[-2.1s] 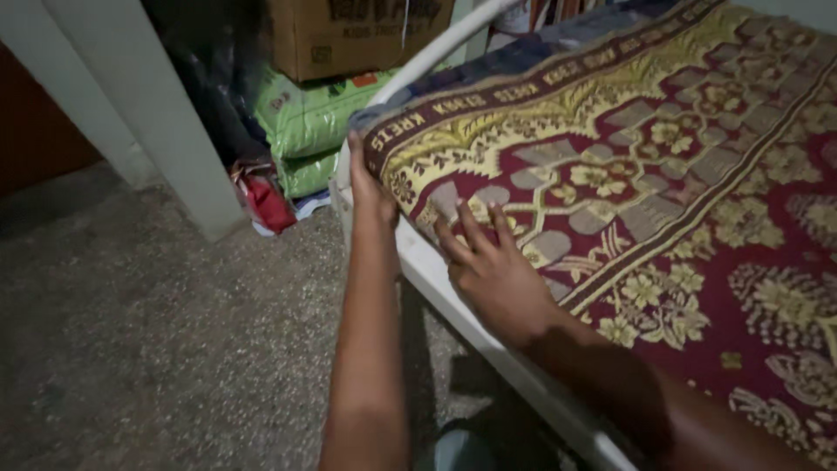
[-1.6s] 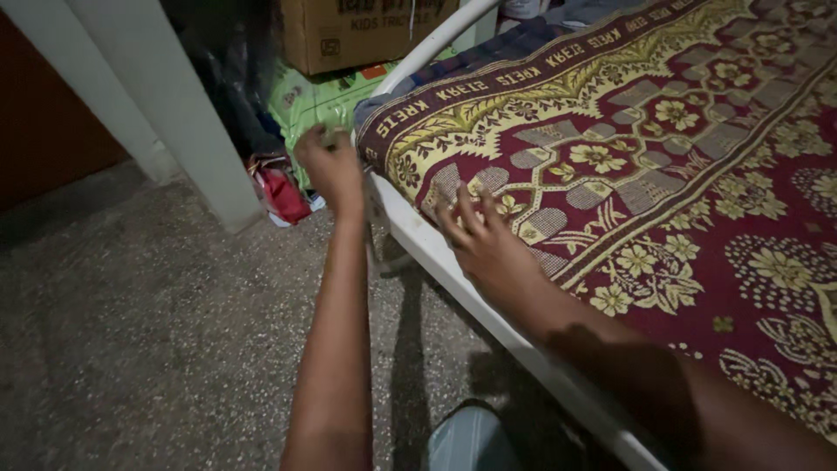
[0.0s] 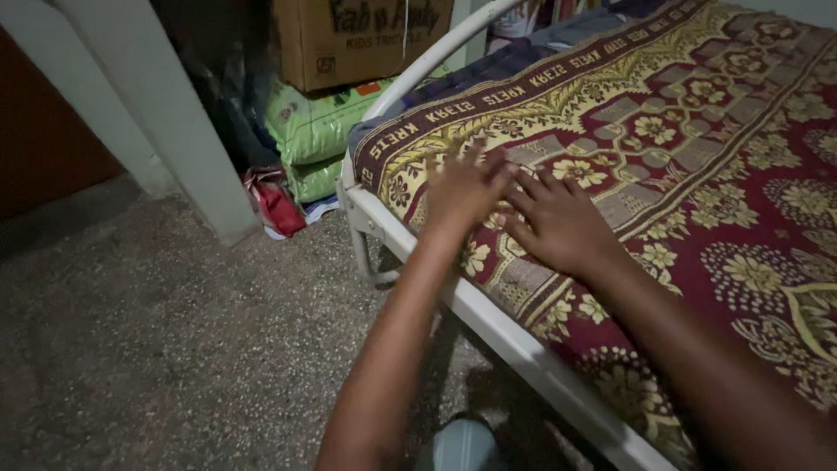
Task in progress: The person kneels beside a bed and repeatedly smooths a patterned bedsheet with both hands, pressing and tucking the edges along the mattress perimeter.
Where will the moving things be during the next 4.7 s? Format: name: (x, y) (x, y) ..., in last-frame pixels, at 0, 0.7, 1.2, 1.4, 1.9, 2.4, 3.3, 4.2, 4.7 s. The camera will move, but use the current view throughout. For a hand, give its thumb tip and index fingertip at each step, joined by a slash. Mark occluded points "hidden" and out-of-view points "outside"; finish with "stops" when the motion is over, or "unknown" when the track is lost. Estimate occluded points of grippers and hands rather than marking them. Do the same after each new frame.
maroon and gold floral bedsheet: (667, 196) (683, 202) (676, 205) (669, 201) (737, 237) (769, 249) (814, 236) (806, 233) outside
left hand: (510, 174)/(499, 160) (520, 160)/(509, 139) (467, 191)/(469, 164) (466, 188)/(469, 160) (465, 191)/(465, 165) (462, 192)/(462, 167) (825, 290)/(792, 253) outside (596, 155)/(580, 133)
right hand: (504, 224)/(504, 186) (508, 216)/(505, 191) (486, 254)/(497, 194) (485, 264)/(495, 192) (505, 354)/(483, 330) (587, 365)/(569, 298) outside (760, 268)/(768, 230) (803, 255)/(821, 226)

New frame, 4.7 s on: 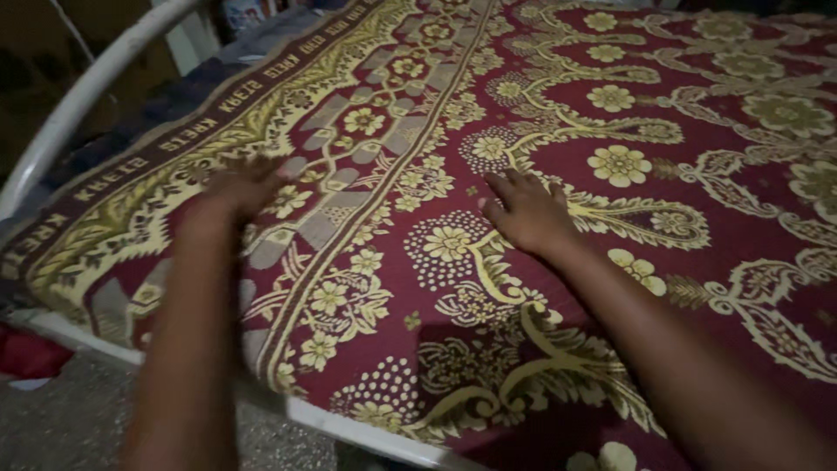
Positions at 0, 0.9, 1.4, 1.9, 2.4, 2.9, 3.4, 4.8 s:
maroon and gold floral bedsheet: (510, 196) (502, 221) (415, 233) (390, 234) (383, 225) (373, 238) (418, 260) (499, 253)
left hand: (299, 174)/(283, 154) (288, 225)/(273, 197) (180, 257)/(175, 242) (131, 295)/(65, 325) (137, 306)/(76, 308) (189, 357)/(160, 310) (295, 398)/(315, 344) (460, 232)/(452, 190)
right hand: (483, 204)/(491, 172) (480, 207)/(486, 175) (338, 367)/(316, 300) (310, 428)/(296, 299) (298, 423)/(264, 383) (241, 428)/(214, 404) (390, 450)/(319, 417) (446, 373)/(443, 296)

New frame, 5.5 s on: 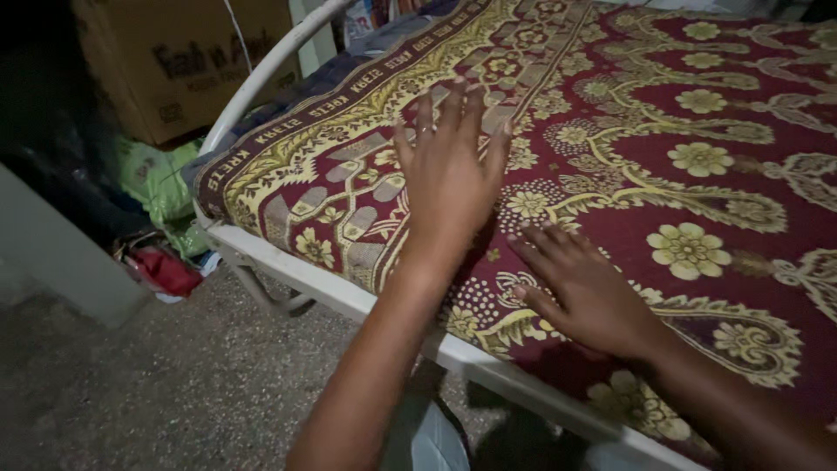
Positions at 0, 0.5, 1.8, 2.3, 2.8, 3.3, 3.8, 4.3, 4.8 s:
maroon and gold floral bedsheet: (575, 183) (541, 184) (508, 178) (550, 182) (638, 202) (729, 221) (721, 206) (712, 214) (736, 208)
left hand: (491, 143)/(465, 110) (431, 160)/(399, 145) (299, 176)/(278, 158) (297, 179)/(275, 158) (298, 176)/(281, 174) (684, 185)/(653, 175) outside outside outside
right hand: (519, 289)/(519, 236) (523, 290)/(519, 239) (328, 209)/(333, 177) (402, 340)/(373, 292) outside outside outside stops

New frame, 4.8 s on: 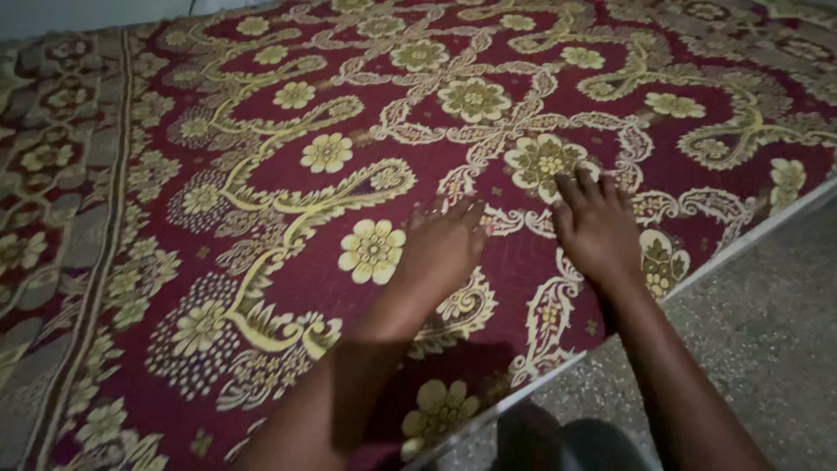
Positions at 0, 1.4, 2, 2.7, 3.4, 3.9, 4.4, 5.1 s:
maroon and gold floral bedsheet: (379, 196) (458, 194) (492, 214) (480, 208) (467, 220) (436, 233) (419, 247) (501, 198)
left hand: (489, 226)/(481, 204) (452, 214)/(435, 213) (648, 331)/(604, 258) (609, 318)/(624, 268) (527, 389)/(551, 330) (491, 370)/(532, 329) (378, 466)/(382, 413) (574, 344)/(586, 293)
right hand: (562, 203)/(565, 175) (564, 210)/(570, 180) (590, 262)/(571, 241) (611, 313)/(608, 279) (604, 339)/(595, 280) (548, 351)/(524, 318) (555, 362)/(527, 329) (665, 291)/(654, 210)

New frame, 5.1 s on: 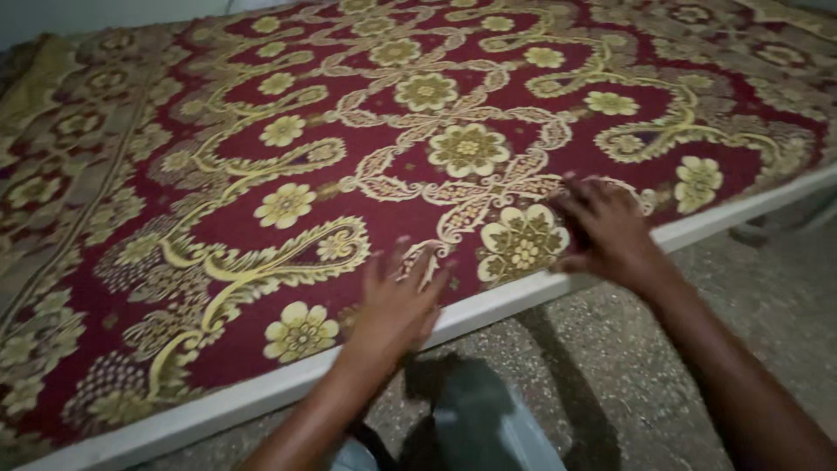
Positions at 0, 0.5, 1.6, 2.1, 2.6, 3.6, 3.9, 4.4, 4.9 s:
maroon and gold floral bedsheet: (392, 177) (432, 154) (493, 117) (513, 109) (521, 110) (484, 123) (463, 130) (383, 157) (352, 176)
left hand: (439, 308)/(449, 263) (550, 245)/(572, 199) (623, 236)/(633, 176) (633, 232)/(637, 173) (633, 227)/(641, 170) (628, 228)/(634, 170) (621, 227)/(613, 192) (460, 196)/(444, 166) (133, 243)/(95, 258)
right hand: (562, 276)/(552, 196) (617, 237)/(616, 185) (763, 131)/(753, 142) (806, 127)/(803, 138) (799, 134)/(798, 140) (720, 163)/(784, 172) (590, 147)/(593, 126) (578, 140)/(583, 119) (575, 142)/(583, 122)

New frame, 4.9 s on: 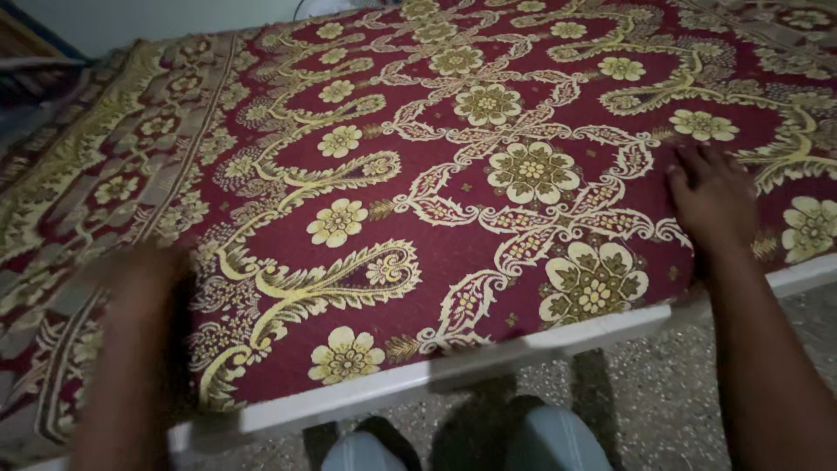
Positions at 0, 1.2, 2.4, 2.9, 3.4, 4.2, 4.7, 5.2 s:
maroon and gold floral bedsheet: (418, 190) (396, 205) (349, 218) (279, 234) (244, 234) (255, 229) (240, 247) (196, 247)
left hand: (198, 241)/(163, 252) (436, 214)/(426, 191) (440, 219)/(430, 199) outside (361, 279)/(345, 248) (192, 214)/(176, 196) (202, 234)/(200, 229) (204, 243)/(196, 238)

